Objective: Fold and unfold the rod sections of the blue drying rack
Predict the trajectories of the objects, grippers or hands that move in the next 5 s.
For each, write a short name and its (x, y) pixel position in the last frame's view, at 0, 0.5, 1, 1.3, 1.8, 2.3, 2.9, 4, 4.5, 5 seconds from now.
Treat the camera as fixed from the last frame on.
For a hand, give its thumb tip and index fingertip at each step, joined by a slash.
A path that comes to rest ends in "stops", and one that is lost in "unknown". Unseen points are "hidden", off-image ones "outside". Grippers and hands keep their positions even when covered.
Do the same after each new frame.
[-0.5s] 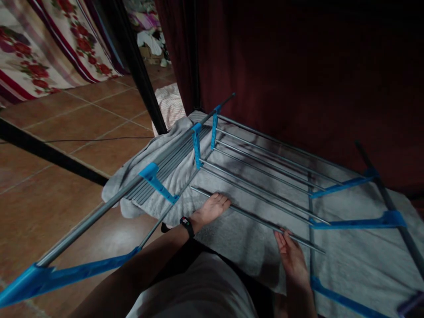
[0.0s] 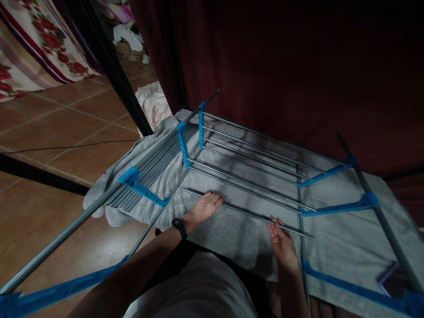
gray metal rod: (242, 210) (238, 205) (243, 201) (249, 201) (370, 146) (236, 194) (235, 202) (237, 204) (236, 205) (241, 206)
left hand: (214, 204)/(220, 202) (215, 200)/(216, 198) (213, 200)/(215, 196) (215, 198)/(218, 196) (236, 200)/(241, 190) (239, 214)/(256, 210) (220, 202)/(224, 199) (211, 200)/(215, 195) (205, 196)/(207, 192) (199, 198)/(207, 192)
right hand: (276, 225)/(279, 224) (281, 219)/(280, 220) (306, 221)/(303, 221) (291, 212)/(287, 209) (316, 182)/(310, 168) (234, 200)/(230, 193) (259, 216)/(255, 209) (302, 225)/(302, 233) (303, 228)/(303, 235) (302, 231)/(303, 239)

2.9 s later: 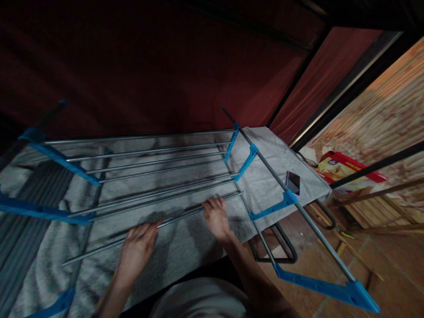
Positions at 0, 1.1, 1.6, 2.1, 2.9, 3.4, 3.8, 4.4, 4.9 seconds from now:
gray metal rod: (176, 217) (179, 218) (180, 218) (186, 215) (178, 221) (178, 220) (176, 222) (181, 219) (180, 217)
left hand: (156, 232)/(162, 224) (148, 236)/(153, 226) (136, 240)/(139, 232) (130, 247)/(140, 231) (118, 249)/(122, 240) (123, 247)/(122, 239) (125, 248)/(127, 240) (133, 246)/(133, 240) (133, 249)/(134, 241)
right hand: (206, 210)/(200, 207) (237, 192)/(241, 198) (239, 194)/(242, 198) (240, 196)/(244, 201) (238, 199)/(240, 200) (237, 198)/(240, 199) (237, 196)/(240, 200) (235, 196)/(240, 202) (231, 190)/(233, 191)

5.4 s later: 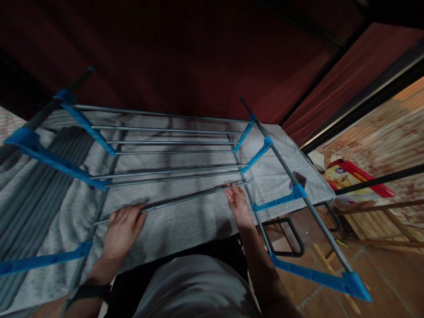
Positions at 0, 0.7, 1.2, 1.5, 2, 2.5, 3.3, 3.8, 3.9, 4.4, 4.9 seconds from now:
right hand: (233, 185)/(234, 187) (228, 191)/(231, 193) (228, 193)/(231, 193) (228, 193)/(231, 192) (230, 189)/(230, 188) (230, 190)/(231, 188) (231, 191)/(231, 187) (231, 191)/(231, 187) (231, 191)/(230, 187) (229, 189)/(229, 187) (202, 195)/(203, 193)

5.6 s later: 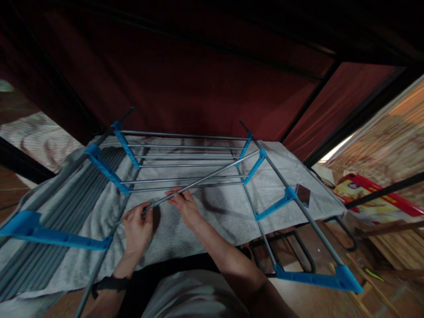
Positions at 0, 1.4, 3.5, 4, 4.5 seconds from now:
gray metal rod: (189, 186) (195, 203) (188, 204) stops
right hand: (173, 191)/(174, 192) (212, 206)/(206, 204) (248, 192)/(251, 197) (246, 200)/(246, 200) (245, 201)/(246, 201)

